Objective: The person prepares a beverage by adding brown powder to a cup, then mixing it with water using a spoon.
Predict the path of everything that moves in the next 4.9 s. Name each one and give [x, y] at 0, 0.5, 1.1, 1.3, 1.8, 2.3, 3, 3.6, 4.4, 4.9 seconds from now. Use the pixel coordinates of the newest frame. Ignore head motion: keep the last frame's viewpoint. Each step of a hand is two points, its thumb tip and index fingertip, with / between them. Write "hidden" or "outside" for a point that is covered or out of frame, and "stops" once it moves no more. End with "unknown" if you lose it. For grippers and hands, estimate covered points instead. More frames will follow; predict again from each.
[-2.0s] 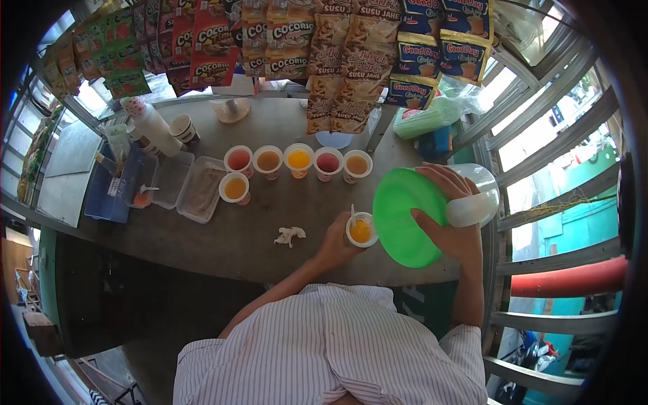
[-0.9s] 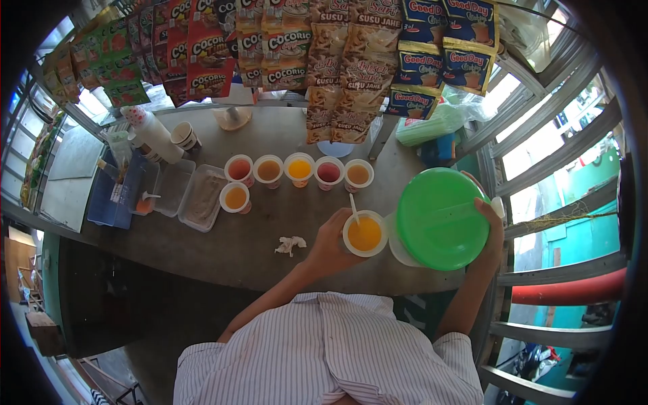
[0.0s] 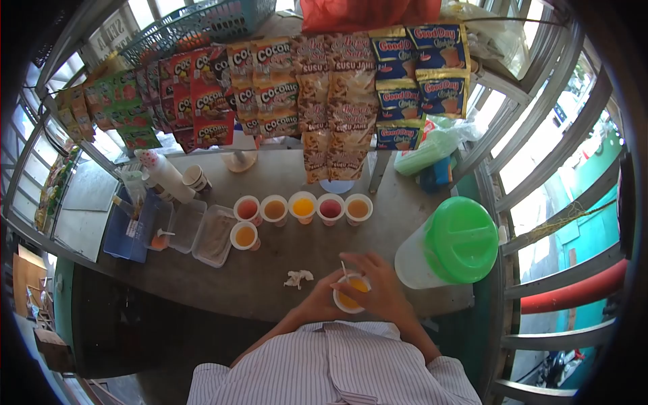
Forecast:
white cup of orange drink: [351, 294] [350, 290] [349, 287] [349, 287] [347, 286] [345, 285] [345, 286] [338, 280] [340, 283] [341, 285]
small white plastic spoon: [345, 272] [362, 276] [369, 276] [370, 275] [366, 277] [365, 277] [364, 278] [353, 275] [352, 284] [354, 284]
left hand: [359, 312]/[360, 278] [360, 307]/[356, 276] [361, 302]/[353, 273] [360, 302]/[352, 273] [360, 301]/[351, 271] [360, 297]/[349, 270] [360, 299]/[350, 271] [354, 293]/[342, 266] stops
right hand: [343, 284]/[347, 260] [358, 278]/[359, 276] [367, 276]/[367, 277] [367, 275]/[368, 276] [365, 276]/[365, 274] [362, 275]/[363, 275] [360, 277]/[362, 276] [349, 279]/[351, 273] [345, 287]/[349, 283] [349, 285]/[352, 283]

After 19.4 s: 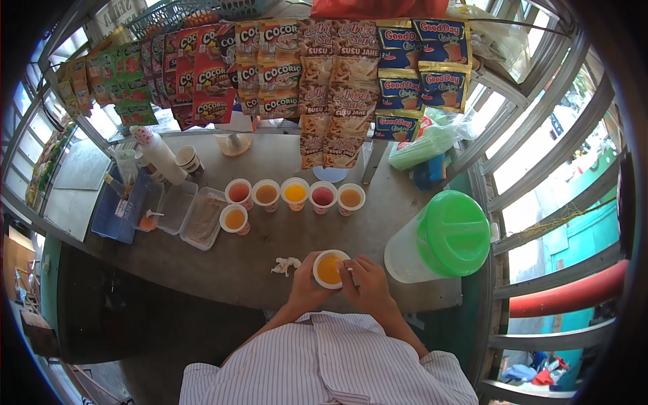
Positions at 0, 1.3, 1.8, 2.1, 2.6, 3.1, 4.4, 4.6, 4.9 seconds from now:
white cup of orange drink: [331, 269] [332, 270] [332, 270] [333, 271] [332, 271] [331, 270] [223, 229] [214, 219] [209, 207]
small white plastic spoon: [345, 267] [343, 271] [344, 268] [344, 272] [342, 269] [345, 269] [219, 219] [210, 212] [205, 196]
left hand: [346, 283]/[334, 256] [346, 283]/[335, 257] [347, 284]/[336, 258] [347, 285]/[336, 258] [346, 285]/[336, 258] [346, 283]/[335, 256] [232, 246]/[228, 217] [223, 234]/[219, 206] [218, 221]/[213, 193]
right hand: [338, 268]/[343, 267] [338, 270]/[341, 267] [337, 269]/[342, 266] [336, 270]/[341, 268] [336, 269]/[341, 269] [338, 270]/[343, 267] [214, 220]/[217, 217] [204, 214]/[206, 209] [201, 201]/[202, 197]

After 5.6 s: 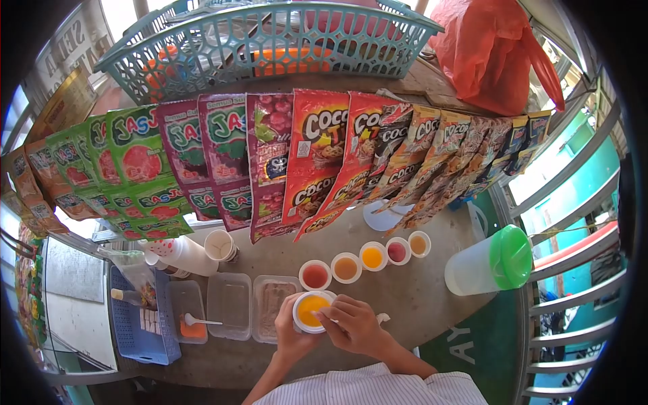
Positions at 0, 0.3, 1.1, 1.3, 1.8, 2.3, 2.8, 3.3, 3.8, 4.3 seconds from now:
white cup of orange drink: [313, 312] [313, 311] [313, 310] [316, 312] [325, 323] [348, 345] [361, 354] [364, 360] [371, 354] [380, 340]
small white plastic spoon: [323, 314] [322, 314] [323, 314] [323, 312] [340, 321] [371, 350] [385, 365] [387, 365] [392, 357] [400, 340]
left hand: [330, 322]/[312, 298] [330, 320]/[312, 295] [330, 320]/[311, 295] [332, 322]/[314, 298] [343, 332]/[324, 307] [367, 353]/[347, 332] [380, 361]/[360, 343] [381, 367]/[364, 350] [386, 359]/[369, 344] [393, 344]/[376, 330]
right hand: [318, 322]/[323, 315] [317, 320]/[320, 313] [318, 319]/[321, 314] [318, 316]/[322, 313] [332, 325]/[337, 323] [361, 351]/[366, 349] [376, 363]/[380, 363] [381, 364]/[383, 364] [387, 358]/[390, 356] [395, 340]/[397, 339]

